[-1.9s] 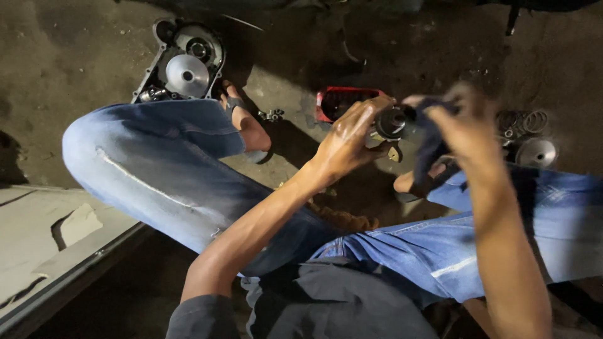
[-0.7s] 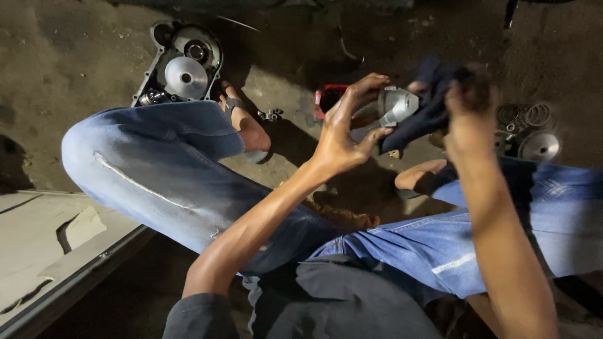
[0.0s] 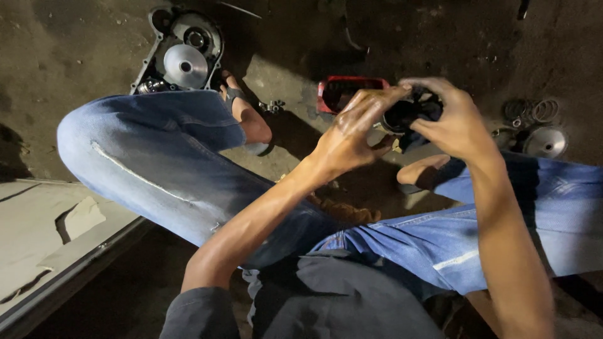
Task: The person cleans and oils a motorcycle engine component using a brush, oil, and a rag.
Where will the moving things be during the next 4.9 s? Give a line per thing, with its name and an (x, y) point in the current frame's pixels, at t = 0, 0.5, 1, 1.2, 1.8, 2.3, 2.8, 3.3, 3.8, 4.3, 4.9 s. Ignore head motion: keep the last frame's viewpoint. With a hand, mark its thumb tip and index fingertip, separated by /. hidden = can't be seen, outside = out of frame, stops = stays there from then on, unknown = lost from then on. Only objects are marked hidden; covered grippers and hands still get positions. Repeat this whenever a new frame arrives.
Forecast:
silver conical metal engine part: (398, 117) (389, 103) (393, 114) (390, 98) (398, 118) (369, 109) (393, 101) (384, 94) (379, 112) (382, 103) (390, 93)
dark navy rag: (421, 111) (427, 103) (433, 100) (450, 85) (452, 80) (388, 96) (424, 91) (422, 87) (394, 91) (389, 83) (428, 72)
left hand: (391, 144)/(404, 90) (389, 126)/(382, 65) (388, 139)/(391, 73) (383, 120)/(378, 63) (383, 130)/(401, 103) (373, 114)/(379, 85) (381, 120)/(392, 89) (377, 112)/(380, 81) (386, 122)/(381, 91) (386, 123)/(374, 84) (384, 119)/(378, 71)
right hand: (410, 122)/(407, 80) (436, 93)/(450, 77) (420, 96)/(437, 86) (457, 90)/(467, 68) (481, 73)/(485, 59) (388, 113)/(392, 77) (433, 75)/(447, 47) (434, 93)/(452, 86) (422, 97)/(423, 64) (396, 97)/(401, 81) (469, 80)/(441, 66)

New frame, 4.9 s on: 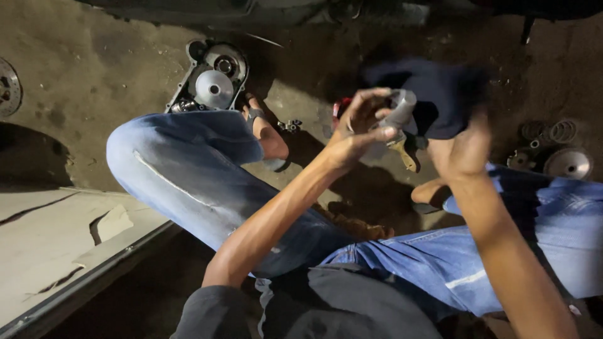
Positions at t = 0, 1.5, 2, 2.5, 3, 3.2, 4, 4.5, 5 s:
silver conical metal engine part: (399, 113) hidden hidden (380, 148) hidden hidden hidden (386, 151) (387, 129)
dark navy rag: (435, 94) (411, 151) (404, 140) (411, 139) (401, 146) (399, 145) (410, 142) (419, 142) (487, 114)
left hand: (393, 136)/(387, 93) (387, 158)/(412, 125) (380, 168)/(401, 126) (383, 166)/(397, 120) (369, 154)/(405, 124) (372, 166)/(404, 126) (373, 159)/(410, 131) (386, 169)/(406, 124) (387, 144)/(389, 107)
right hand: (474, 102)/(447, 89) (409, 149)/(410, 128) (400, 142)/(399, 133) (411, 138)/(404, 125) (412, 148)/(405, 135) (401, 146)/(399, 136) (409, 145)/(405, 128) (413, 140)/(415, 130) (492, 115)/(491, 107)

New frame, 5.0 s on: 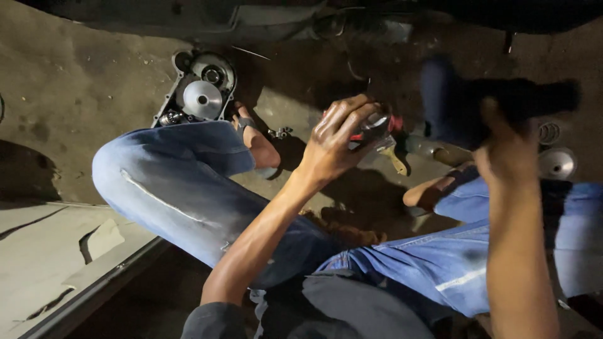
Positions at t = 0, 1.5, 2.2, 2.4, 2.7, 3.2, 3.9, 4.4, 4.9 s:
silver conical metal engine part: (374, 127) (392, 130) (367, 98) (375, 104) (376, 122) (383, 117) (375, 134) (368, 147) (389, 148)
dark navy rag: (476, 105) (419, 125) (440, 112) (403, 121) (393, 111) (392, 116) (401, 130) (401, 134) (423, 136)
left hand: (376, 143)/(375, 106) (394, 152)/(394, 102) (347, 103)/(367, 97) (355, 111)/(374, 103) (373, 144)/(385, 109) (377, 128)/(382, 104) (387, 151)/(404, 103) (379, 155)/(384, 107) (394, 165)/(401, 119)
right hand: (481, 107)/(480, 98) (402, 127)/(403, 119) (434, 138)/(438, 125) (390, 157)/(391, 120) (387, 133)/(403, 100) (388, 130)/(387, 114) (416, 114)/(401, 108) (412, 116)/(409, 121) (432, 119)/(431, 124)

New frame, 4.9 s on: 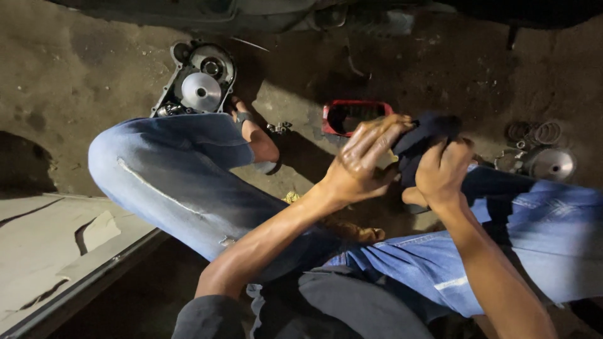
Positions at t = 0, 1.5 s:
silver conical metal engine part: (388, 153) (386, 127)
dark navy rag: (423, 141) (406, 120)
left hand: (393, 170)/(401, 123) (381, 140)/(381, 108)
right hand: (432, 125)/(432, 130) (405, 130)/(406, 113)

